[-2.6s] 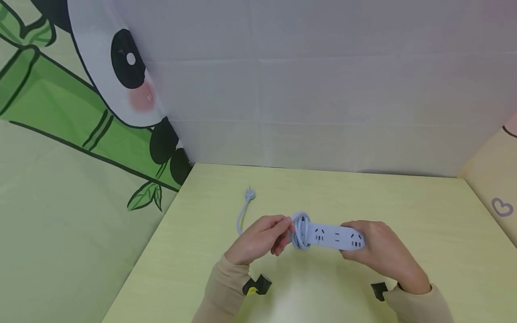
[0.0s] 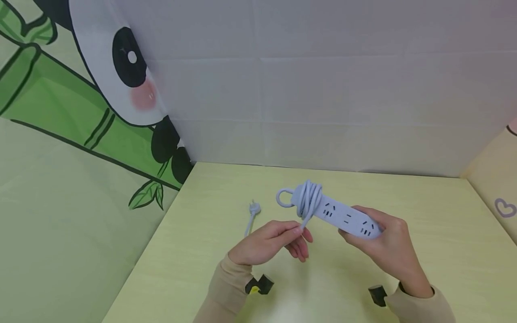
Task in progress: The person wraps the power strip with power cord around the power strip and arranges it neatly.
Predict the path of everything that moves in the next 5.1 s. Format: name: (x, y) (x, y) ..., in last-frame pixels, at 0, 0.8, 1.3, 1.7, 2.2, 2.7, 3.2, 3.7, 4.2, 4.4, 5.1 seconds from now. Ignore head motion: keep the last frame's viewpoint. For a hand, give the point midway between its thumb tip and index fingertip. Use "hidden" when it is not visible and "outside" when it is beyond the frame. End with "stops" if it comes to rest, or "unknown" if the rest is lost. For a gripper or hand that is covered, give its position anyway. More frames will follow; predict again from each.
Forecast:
white power strip with cord: (335, 214) (334, 217) (335, 216) (335, 219) (334, 224) (331, 231) (331, 230) (331, 231) (329, 241) (328, 243) (328, 259)
left hand: (300, 238) (292, 242) (285, 246) (285, 247) (279, 248) (273, 250) (275, 251) (278, 250) (274, 245) (277, 244) (280, 240)
right hand: (339, 221) (333, 224) (332, 222) (333, 225) (333, 230) (332, 237) (336, 227) (332, 234) (331, 245) (331, 247) (332, 260)

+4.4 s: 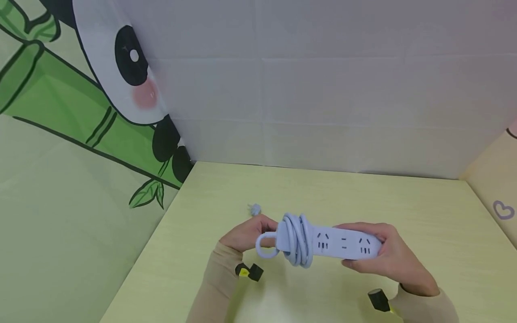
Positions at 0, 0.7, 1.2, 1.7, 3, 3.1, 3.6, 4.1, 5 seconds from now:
white power strip with cord: (330, 241) (330, 258) (329, 260) (327, 264) (330, 250) (333, 245) (333, 234) (335, 224) (342, 211)
left hand: (278, 243) (282, 239) (288, 240) (286, 241) (278, 229) (277, 228) (284, 221) (293, 221) (303, 234)
right hand: (332, 246) (334, 258) (333, 260) (331, 264) (338, 250) (341, 247) (342, 238) (342, 230) (347, 219)

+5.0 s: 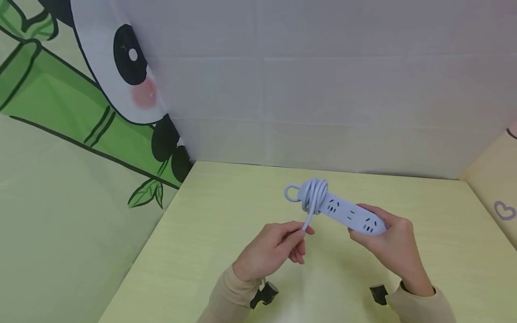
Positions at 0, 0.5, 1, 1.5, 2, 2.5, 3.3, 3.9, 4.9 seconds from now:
white power strip with cord: (342, 211) (341, 211) (347, 208) (346, 210) (348, 211) (348, 216) (337, 233) (335, 231) (331, 258)
left hand: (302, 234) (305, 239) (309, 245) (308, 255) (310, 257) (309, 247) (300, 243) (292, 229) (296, 240)
right hand: (347, 219) (345, 218) (350, 216) (350, 218) (350, 220) (350, 225) (341, 238) (340, 237) (336, 259)

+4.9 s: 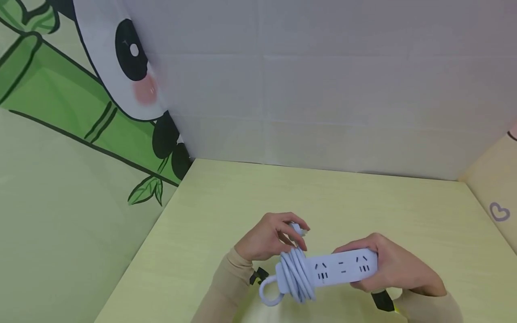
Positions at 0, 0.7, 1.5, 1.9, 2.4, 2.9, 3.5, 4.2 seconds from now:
white power strip with cord: (330, 269) (324, 272) (324, 254) (326, 248) (326, 241) (327, 239) (326, 250) hidden
left hand: (294, 248) (299, 241) (301, 231) (307, 222) (319, 246) (317, 249) (322, 255) unknown
right hand: (335, 271) (328, 273) (327, 258) (330, 252) (324, 246) (319, 244) (317, 258) unknown

